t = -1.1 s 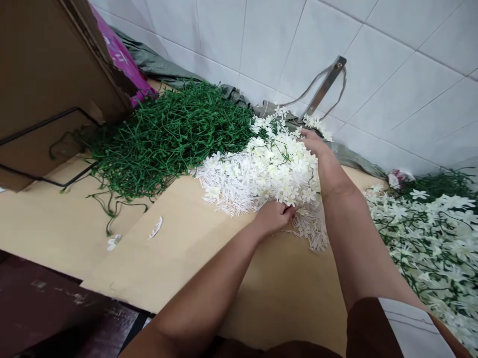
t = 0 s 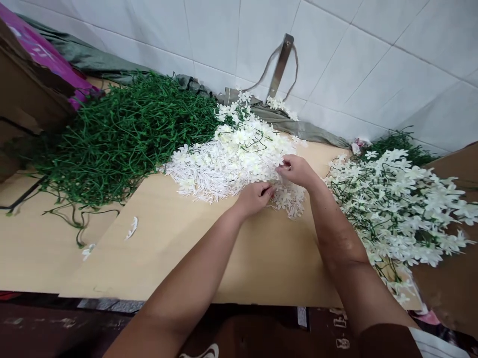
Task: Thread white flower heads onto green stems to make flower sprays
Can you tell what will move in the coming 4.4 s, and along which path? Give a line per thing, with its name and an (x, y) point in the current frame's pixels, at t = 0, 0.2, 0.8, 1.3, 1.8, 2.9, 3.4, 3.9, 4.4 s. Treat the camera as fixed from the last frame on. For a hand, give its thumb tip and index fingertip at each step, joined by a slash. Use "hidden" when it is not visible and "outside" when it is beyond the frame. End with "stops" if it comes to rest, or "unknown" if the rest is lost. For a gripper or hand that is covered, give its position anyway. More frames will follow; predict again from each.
forked green stem: hidden (291, 166) (285, 168) (294, 157) (277, 175) (225, 194) (220, 207) (243, 227) (244, 220)
left hand: (275, 188)/(268, 199) (276, 187)/(270, 197) (270, 183)/(266, 192) (275, 184)/(272, 193) (270, 168)/(272, 177) (232, 157)/(231, 166) (245, 184)/(248, 176) (266, 213)/(265, 213) (259, 179)/(260, 176)
right hand: (276, 169)/(285, 169) (288, 160)/(290, 161) (285, 168)/(286, 169) (295, 164)/(288, 165) (285, 183)/(274, 190) (262, 209)/(253, 210) (253, 200)/(252, 201) (268, 176)/(270, 176) (264, 172)/(271, 172)

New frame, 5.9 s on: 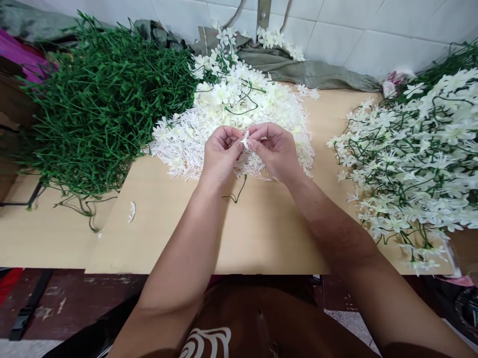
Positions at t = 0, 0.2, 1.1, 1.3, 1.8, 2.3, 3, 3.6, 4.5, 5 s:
forked green stem: (237, 197) (237, 197) (247, 207) (255, 199) (250, 195) (251, 195) (249, 195) (247, 191) (240, 200) (252, 207)
white flower head: (245, 140) (236, 152) (246, 184) (258, 180) (255, 180) (250, 179) (249, 182) (250, 181) (245, 199) (263, 219)
left hand: (253, 134)/(241, 139) (241, 151)/(233, 155) (238, 189)/(240, 190) (250, 182)/(248, 179) (254, 181)/(249, 179) (255, 180)/(249, 180) (248, 182)/(246, 185) (254, 181)/(246, 187) (247, 177)/(248, 192) (259, 202)/(254, 203)
right hand: (241, 140)/(251, 143) (253, 131)/(264, 132) (242, 195)/(251, 186) (258, 186)/(261, 180) (257, 181)/(260, 179) (246, 184)/(256, 182) (246, 183)/(252, 184) (242, 182)/(254, 181) (248, 200)/(247, 210) (251, 160)/(245, 154)

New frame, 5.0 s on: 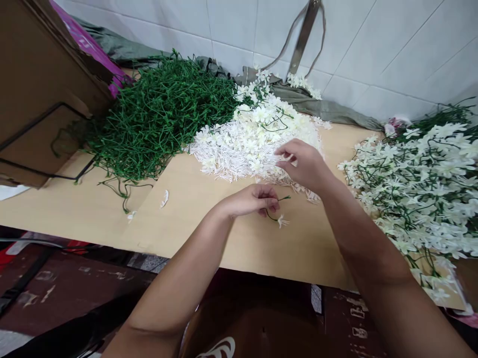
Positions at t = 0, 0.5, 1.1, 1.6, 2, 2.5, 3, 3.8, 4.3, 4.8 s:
forked green stem: (272, 209) (260, 200) stops
white flower head: (282, 221) (274, 214) stops
white flower head: hidden hidden hidden hidden hidden (257, 164) (266, 166) (272, 166) stops
left hand: (281, 203)/(277, 204) (257, 180)/(260, 183) (247, 160)/(249, 162) (248, 164)/(250, 166) (252, 160)/(250, 160) (255, 163)/(254, 160) (265, 166)/(262, 169) (272, 169)/(269, 171) (277, 165)/(269, 162) (277, 165)/(268, 165)
right hand: (278, 167)/(273, 162) (285, 146)/(286, 146) (299, 154)/(297, 154) (295, 150)/(300, 154) (273, 164)/(278, 164) stops

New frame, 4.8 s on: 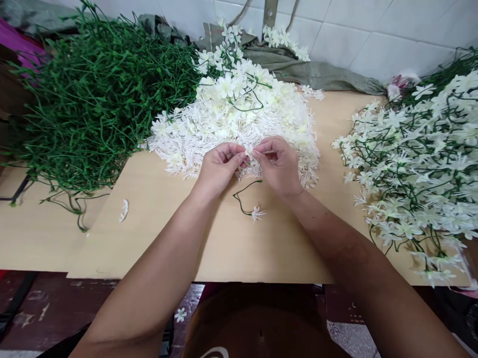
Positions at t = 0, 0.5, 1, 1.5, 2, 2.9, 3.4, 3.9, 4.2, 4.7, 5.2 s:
forked green stem: (240, 197) (240, 197) (240, 197) (240, 197) (243, 206) (250, 176) stops
white flower head: (257, 214) (257, 214) (257, 214) (257, 214) (255, 211) (229, 199) (231, 199) (228, 196) (229, 197) stops
white flower head: (249, 152) (246, 154) (247, 153) (244, 157) (264, 163) (265, 166) (255, 173) (262, 167) (260, 170) (257, 172) (257, 173)
left hand: (255, 154)/(244, 154) (253, 153)/(241, 152) (252, 155)/(243, 152) (253, 152)/(240, 153) (257, 184)/(255, 186) (265, 169)/(255, 170) (263, 170)/(252, 171) (261, 170)/(253, 170) (260, 171)/(252, 173) stops
right hand: (251, 151)/(255, 154) (250, 152)/(254, 159) (251, 154)/(250, 161) (238, 156)/(247, 149) (263, 162)/(270, 159) (262, 170)/(270, 169) (250, 178)/(263, 174) (262, 169)/(266, 171) (255, 175)/(264, 172) (251, 177)/(262, 173) (250, 178)/(261, 172)

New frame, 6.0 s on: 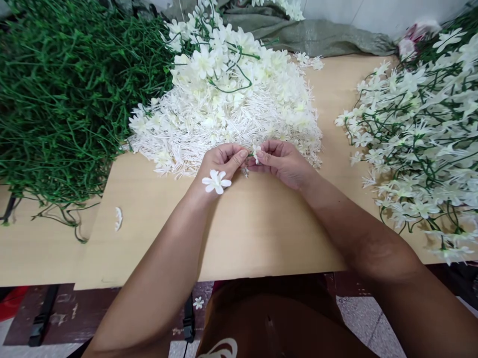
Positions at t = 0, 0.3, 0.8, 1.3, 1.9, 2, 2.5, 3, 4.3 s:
forked green stem: (242, 167) (243, 169) (243, 173) (240, 181) (239, 178) (240, 178) (275, 160) outside hidden
white flower head: (217, 182) (226, 186) (222, 190) (214, 200) (211, 190) (214, 192) (221, 165) hidden hidden
white flower head: (255, 153) (254, 154) (252, 157) (249, 169) (250, 159) (249, 161) (256, 181) hidden hidden
forked green stem: (233, 87) (233, 87) (233, 87) (233, 87) (233, 87) (233, 87) (233, 87) (233, 87) (237, 117)
left hand: (259, 148)/(247, 159) (258, 152)/(250, 165) (255, 154)/(246, 171) (259, 161)/(244, 178) (260, 154)/(246, 171) (260, 155)/(244, 171) (246, 141)/(242, 161) (255, 149)/(248, 164) (231, 135)/(237, 133)
right hand: (254, 153)/(261, 157) (253, 154)/(260, 159) (251, 157)/(257, 162) (243, 179)/(254, 171) (251, 158)/(256, 162) (247, 161)/(255, 163) (298, 145)/(308, 149) outside (250, 146)/(236, 133)

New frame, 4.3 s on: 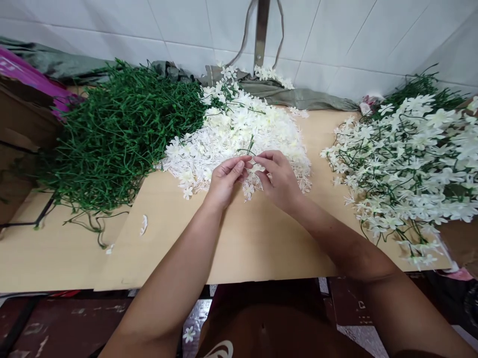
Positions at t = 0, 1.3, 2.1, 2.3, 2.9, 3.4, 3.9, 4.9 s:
forked green stem: (249, 149) (240, 161) (231, 197) (248, 223) (239, 197) (241, 218) (247, 214) (247, 214)
white flower head: hidden hidden hidden hidden hidden hidden (229, 173) (253, 172)
left hand: (249, 161)/(251, 160) (235, 152)/(239, 163) (224, 180)/(227, 189) (253, 208)/(254, 216) (242, 182)/(238, 186) (249, 207)/(247, 211) (231, 174)/(229, 168) (258, 174)/(249, 173)
right hand: (260, 169)/(250, 160) (234, 149)/(235, 144) (256, 184)/(254, 173) (260, 173)/(256, 173) (264, 186)/(259, 188) (257, 187)/(253, 189) (267, 170)/(264, 168) (255, 173)/(258, 174)

